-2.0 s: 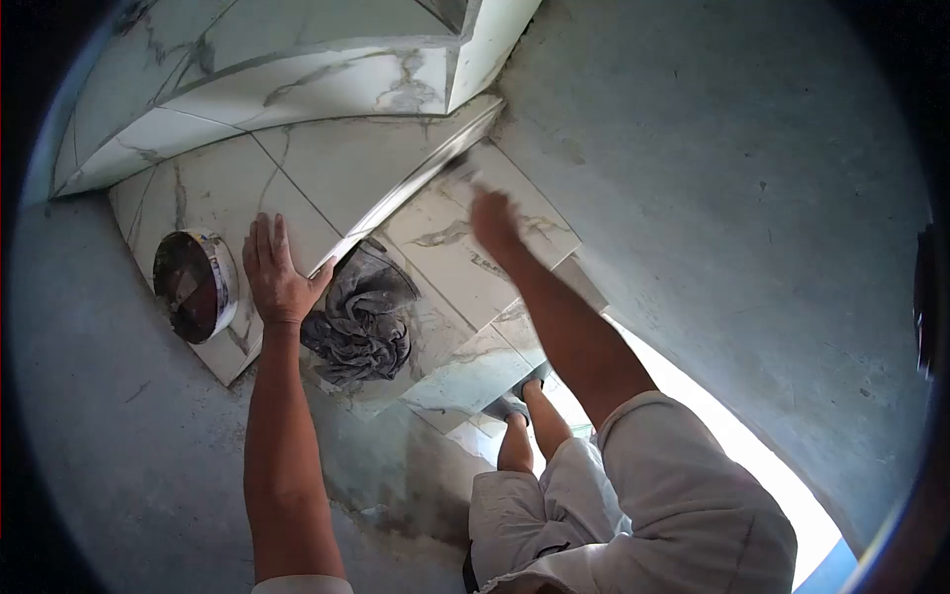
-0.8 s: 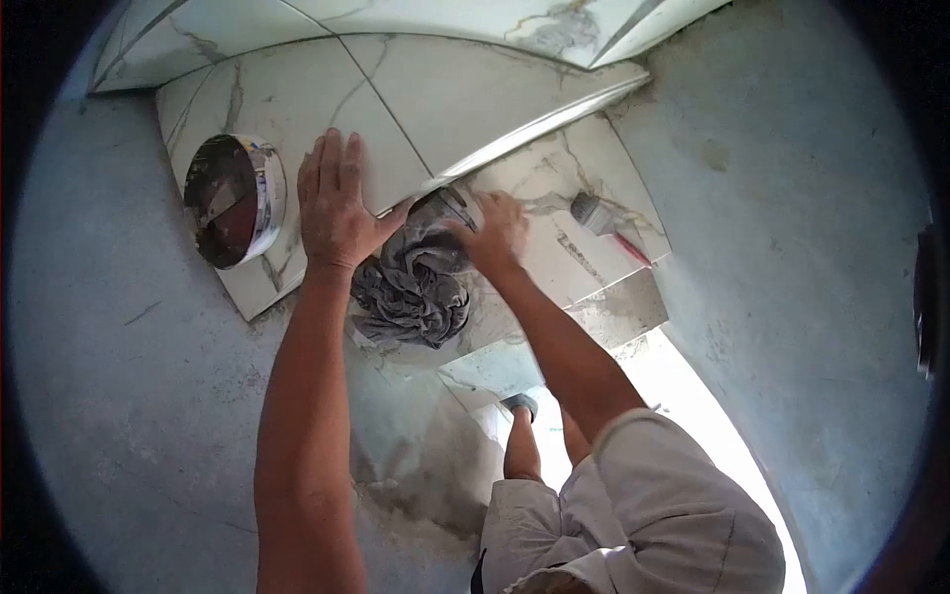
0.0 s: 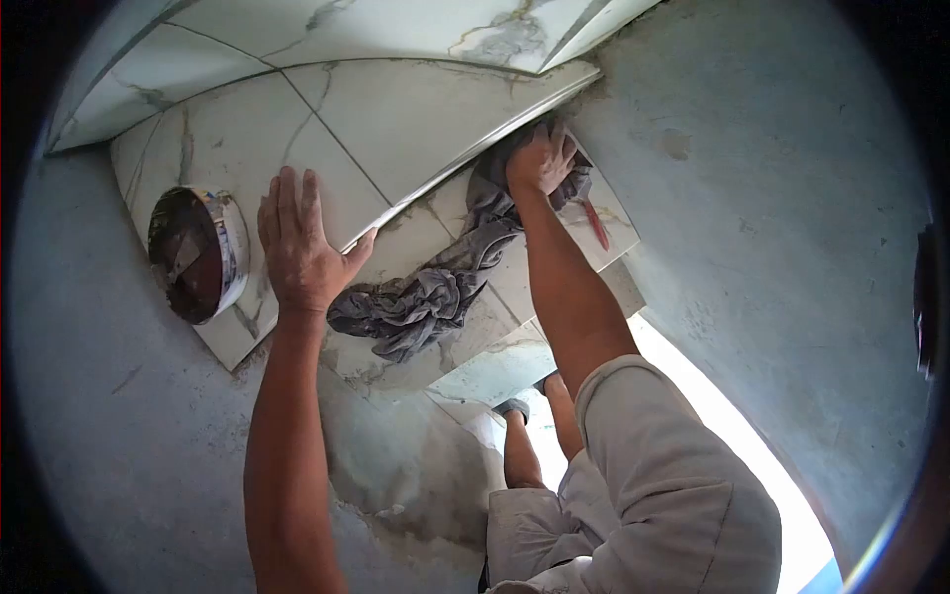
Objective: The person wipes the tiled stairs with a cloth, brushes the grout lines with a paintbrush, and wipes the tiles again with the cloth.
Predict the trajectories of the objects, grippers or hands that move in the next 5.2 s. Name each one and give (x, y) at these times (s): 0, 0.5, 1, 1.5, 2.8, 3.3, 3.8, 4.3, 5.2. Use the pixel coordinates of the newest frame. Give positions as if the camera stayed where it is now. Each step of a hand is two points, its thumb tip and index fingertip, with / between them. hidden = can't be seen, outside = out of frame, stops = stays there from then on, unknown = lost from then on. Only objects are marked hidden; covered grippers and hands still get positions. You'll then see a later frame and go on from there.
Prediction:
gray cloth: (453, 270) (456, 286) (447, 269) (452, 277) (410, 361) (499, 296) (477, 325) (456, 313) (433, 334)
right hand: (532, 132)/(542, 114) (510, 171)/(509, 155) (539, 136)/(545, 121) (510, 157)/(516, 141) (392, 264)/(380, 235) (503, 164)/(507, 139) (385, 251)/(390, 221) (384, 249)/(387, 237) (346, 296)/(337, 285)

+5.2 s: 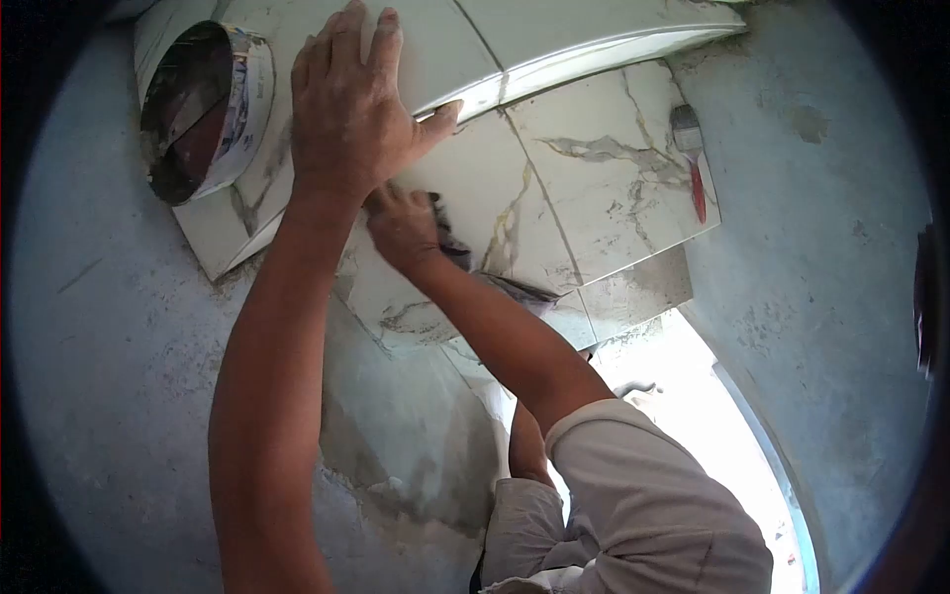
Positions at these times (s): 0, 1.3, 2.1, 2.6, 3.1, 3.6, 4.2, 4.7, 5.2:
gray cloth: (478, 276) (530, 225) (525, 223) (527, 225) (533, 225) (568, 206) (552, 215) (545, 211) (555, 203)
left hand: (451, 95)/(408, 5) (438, 68)/(372, 13) (424, 79)/(350, 60) (418, 76)/(349, 60) (419, 81)/(352, 70) (418, 81)/(353, 66) (414, 88)/(357, 75) stops
right hand: (380, 210)/(372, 195) (537, 94)/(535, 76) (518, 97)/(512, 82) (517, 85)/(524, 78) (510, 103)/(509, 95) (536, 64)/(535, 50) (511, 111)/(498, 101) (526, 107)/(515, 100) (549, 76)/(530, 72)

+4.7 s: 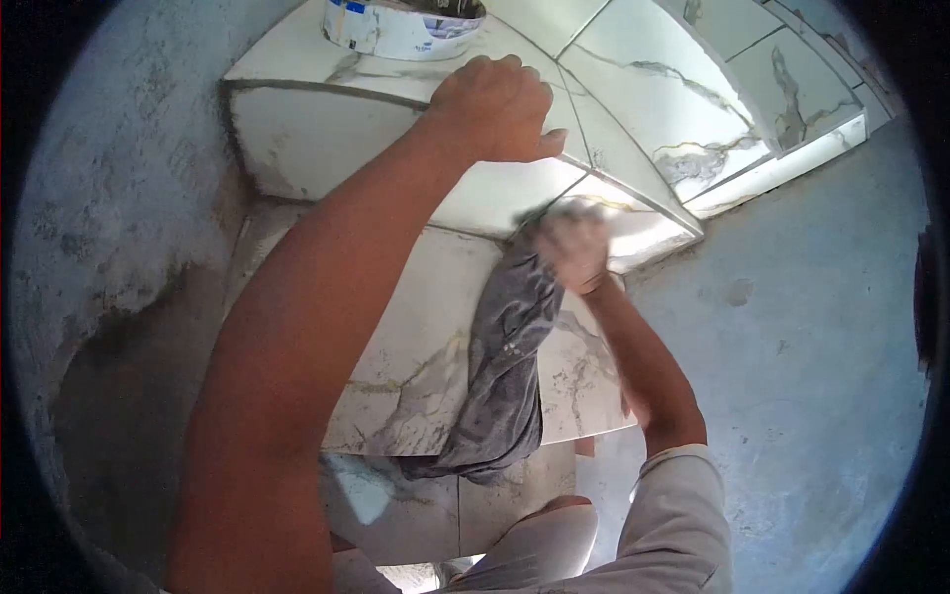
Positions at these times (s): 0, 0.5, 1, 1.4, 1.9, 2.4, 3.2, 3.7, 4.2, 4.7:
gray cloth: (505, 349) (517, 344) (507, 360) (534, 341) (543, 344) (558, 349) (490, 341) (521, 377) (521, 376) (589, 387)
right hand: (544, 241)/(544, 227) (577, 222)/(571, 209) (537, 250)/(531, 244) (571, 198)/(574, 184) (633, 223)/(647, 219) (664, 238)/(679, 239) (622, 260)/(618, 260) (637, 256)/(650, 250) (646, 258)/(654, 254) (700, 256)/(708, 251)

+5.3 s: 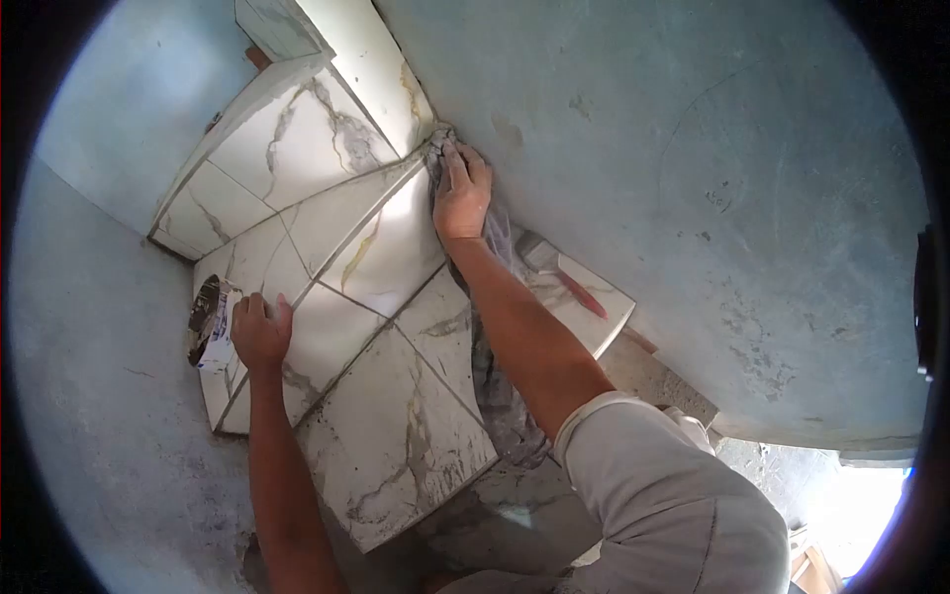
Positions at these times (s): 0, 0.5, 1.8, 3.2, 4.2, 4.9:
gray cloth: (493, 364) (492, 358) (558, 333) (498, 327) (542, 317) (524, 306)
left hand: (279, 295)/(264, 307) (279, 295)/(264, 306) (276, 294)/(263, 306) (327, 286)/(304, 215) (329, 277)/(308, 216) (333, 280)/(311, 218)
right hand: (449, 158)/(445, 138) (444, 147)/(442, 127) (467, 220)/(473, 219) (495, 216)/(506, 218) (486, 212)/(493, 218) (475, 204)/(481, 204)

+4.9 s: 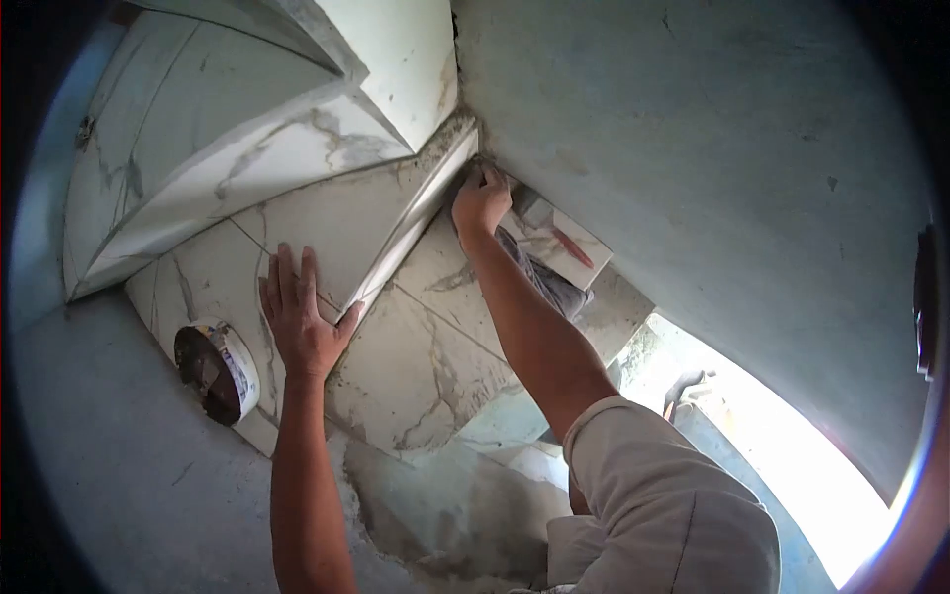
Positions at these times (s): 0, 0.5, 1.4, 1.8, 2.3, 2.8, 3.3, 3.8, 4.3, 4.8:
gray cloth: (539, 279) (540, 270) (546, 274) (513, 295) (536, 268) (490, 324) (460, 349) (379, 447) (389, 387) (366, 374)
left hand: (357, 300)/(308, 246) (356, 298)/(307, 246) (348, 300)/(303, 245) (355, 300)/(306, 248) (350, 301)/(306, 248) (349, 298)/(300, 249) (346, 305)/(293, 280) (348, 453)/(339, 452) (325, 405)/(343, 401) (309, 407)/(319, 394)
right hand: (476, 167)/(477, 160) (480, 158)/(479, 157) (484, 155)/(487, 144) (435, 211)/(435, 201) (485, 160)/(482, 159) (388, 305)/(386, 301) (416, 254)/(418, 235) (274, 376)/(250, 363) (282, 362)/(242, 339) (282, 366)/(244, 342)

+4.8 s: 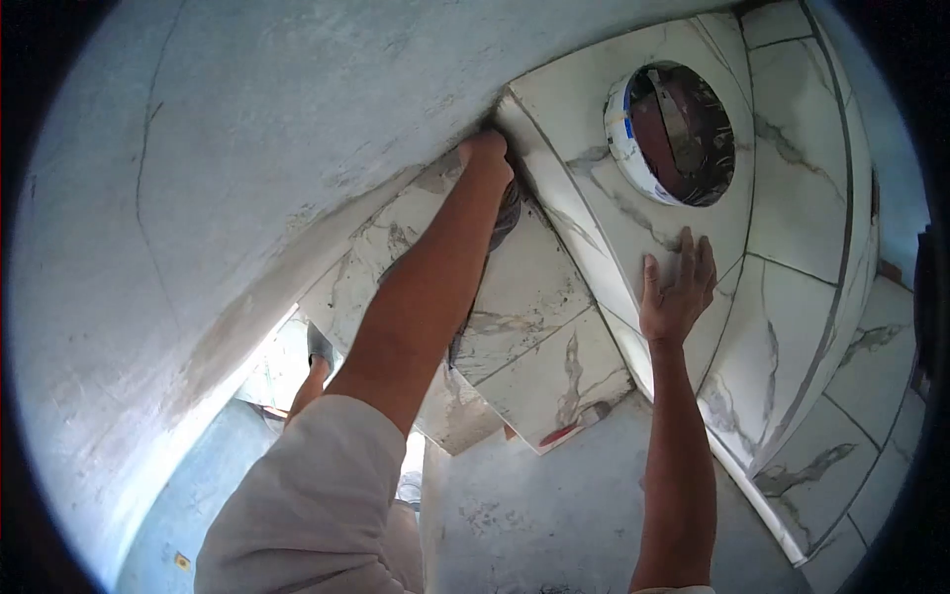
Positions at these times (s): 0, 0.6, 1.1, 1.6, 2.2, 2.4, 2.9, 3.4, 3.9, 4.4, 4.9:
gray cloth: (502, 223) (427, 254) (433, 255) (418, 256) (421, 252) (412, 247) (414, 249) (419, 248) (448, 270) (443, 266) (432, 243)
left hand: (483, 122)/(483, 134) (509, 123)/(493, 112) (507, 120)/(506, 109) (519, 167)/(495, 160) (511, 173)/(492, 154) (524, 143)/(505, 133) (482, 141)/(479, 148) (513, 106)/(505, 91) (560, 187)/(557, 164) (547, 170)/(548, 156) (503, 124)/(497, 110)

